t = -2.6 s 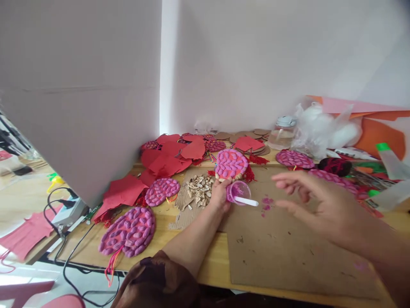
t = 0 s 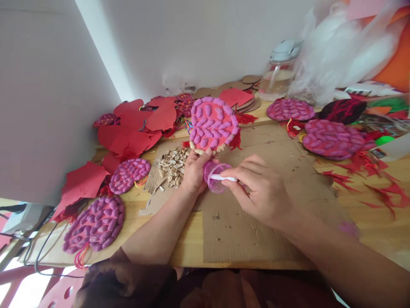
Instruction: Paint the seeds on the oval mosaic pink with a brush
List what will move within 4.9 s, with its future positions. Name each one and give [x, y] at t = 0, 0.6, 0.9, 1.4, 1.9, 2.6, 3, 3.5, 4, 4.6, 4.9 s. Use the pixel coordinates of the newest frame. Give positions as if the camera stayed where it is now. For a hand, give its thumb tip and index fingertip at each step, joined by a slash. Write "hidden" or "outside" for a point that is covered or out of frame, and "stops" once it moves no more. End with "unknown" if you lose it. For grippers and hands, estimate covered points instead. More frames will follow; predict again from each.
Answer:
oval seed mosaic, painted pink: [213, 124] [215, 126] [214, 126] [215, 128] [212, 125] [215, 130] [223, 125] [226, 127] [227, 128] [230, 129] [231, 128]
small clear cup of pink paint: [218, 176] [219, 176] [217, 175] [218, 175] [219, 174] [221, 177] [224, 181] stops
white paintbrush: [224, 178] [226, 178] [224, 176] [227, 177] [232, 168] [270, 146] [269, 152] [262, 157] [260, 157] stops
left hand: [214, 147]/[206, 152] [217, 150]/[207, 152] [215, 149]/[206, 151] [215, 149]/[207, 152] [213, 148]/[205, 151] [216, 149]/[208, 151] [220, 152]/[213, 150] [223, 153]/[216, 149] stops
right hand: [228, 179]/[222, 179] [229, 179]/[225, 181] [228, 175]/[225, 179] [229, 176]/[226, 179] [239, 168]/[234, 171] [276, 142]/[279, 142] [270, 156]/[269, 150] [261, 159]/[260, 155] [260, 159]/[258, 156] stops

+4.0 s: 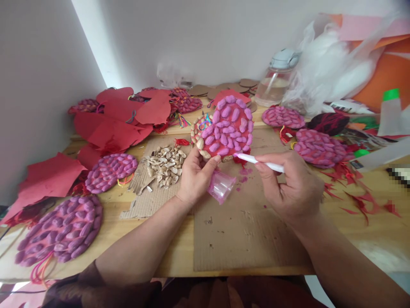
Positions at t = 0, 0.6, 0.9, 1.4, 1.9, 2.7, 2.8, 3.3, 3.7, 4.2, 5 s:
white paintbrush: [260, 162] [257, 163] [258, 164] [259, 162] [265, 160] [263, 160] [264, 160] [272, 156] [266, 156] [272, 155] [270, 157]
right hand: [260, 164]/[259, 161] [258, 165]/[257, 163] [257, 165]/[256, 163] [259, 163]/[259, 162] [264, 160]/[263, 159] [265, 160]/[263, 159] [266, 161]/[265, 160] [272, 158]/[272, 155] [268, 160]/[269, 157] [271, 158]/[271, 155] [267, 161]/[269, 157]

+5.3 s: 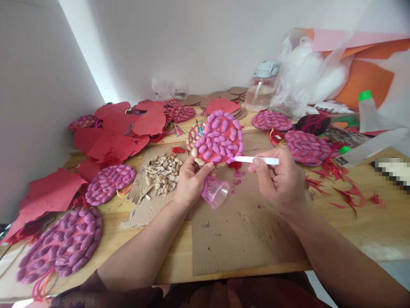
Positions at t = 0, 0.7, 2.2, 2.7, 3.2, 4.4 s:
oval seed mosaic, painted pink: [219, 138] [218, 138] [212, 139] stops
small clear cup of pink paint: [215, 192] [214, 191] [210, 187] [209, 185] [211, 186] [204, 183]
left hand: [215, 164]/[208, 156] [215, 163]/[206, 159] [209, 161]/[202, 158] [208, 160]/[201, 159] [209, 160]/[202, 158] [205, 161]/[203, 160]

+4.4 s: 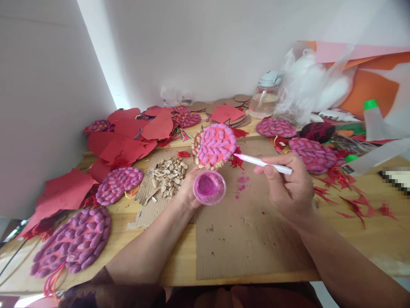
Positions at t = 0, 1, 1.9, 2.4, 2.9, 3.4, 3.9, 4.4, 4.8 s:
white paintbrush: [263, 163] [263, 165] [258, 169] [253, 168] [253, 170] [256, 169] [256, 168] [262, 164] [262, 163]
right hand: [263, 169]/[262, 163] [262, 171]/[262, 164] [258, 173]/[257, 166] [256, 173]/[255, 169] [255, 174]/[252, 170] [257, 173]/[255, 168] [258, 171]/[256, 166] [263, 169]/[262, 162] [263, 165]/[262, 161]

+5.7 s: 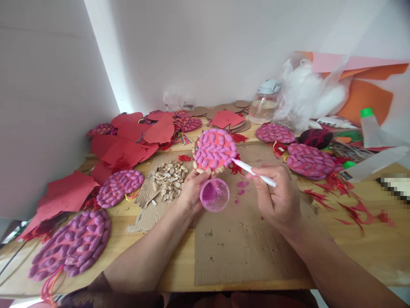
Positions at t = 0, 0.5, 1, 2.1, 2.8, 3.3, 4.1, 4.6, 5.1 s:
oval seed mosaic, painted pink: [216, 150] [216, 151] [215, 150] [217, 149] [212, 143] [226, 164] [234, 172] [231, 169] [202, 142]
small clear cup of pink paint: [215, 194] [215, 195] [216, 195] [217, 196] [214, 194] [220, 202] [220, 206] [221, 203] [213, 188]
white paintbrush: [254, 172] [254, 172] [251, 174] [252, 172] [258, 173] [259, 172] [263, 167] [258, 169] [245, 178]
left hand: [213, 169]/[207, 169] [213, 171]/[208, 170] [214, 170]/[208, 169] [216, 171]/[213, 171] [212, 168]/[208, 169] [219, 176]/[219, 178] [224, 179]/[224, 180] [222, 177]/[220, 178] [202, 160]/[198, 163]
right hand: [256, 179]/[253, 173] [256, 177]/[254, 171] [253, 181]/[252, 174] [253, 178]/[251, 172] [266, 169]/[265, 166] [265, 166]/[265, 167] [269, 161]/[269, 163] [264, 165]/[265, 165] unknown

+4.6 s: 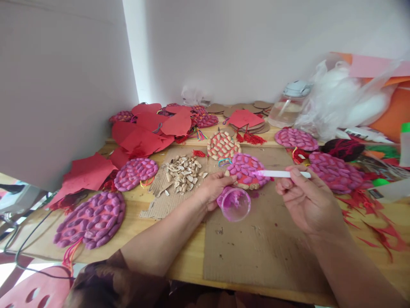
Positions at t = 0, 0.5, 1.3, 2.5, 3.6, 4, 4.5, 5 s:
oval seed mosaic, painted pink: [248, 170] [223, 139] [234, 142] [232, 143] [235, 144] [232, 142] [229, 146] [236, 145]
small clear cup of pink paint: [234, 204] [229, 187] [234, 195] [231, 192] [232, 195] [230, 192] [228, 190] [234, 198]
white paintbrush: [282, 174] [267, 182] [242, 195] [245, 193] [244, 198] [249, 194] [280, 180] [294, 173]
left hand: [237, 177]/[236, 178] [221, 157]/[216, 160] [231, 162]/[222, 166] [228, 162]/[223, 163] [233, 164]/[225, 163] [228, 161]/[223, 163] [226, 161]/[219, 164] [231, 164]/[223, 164]

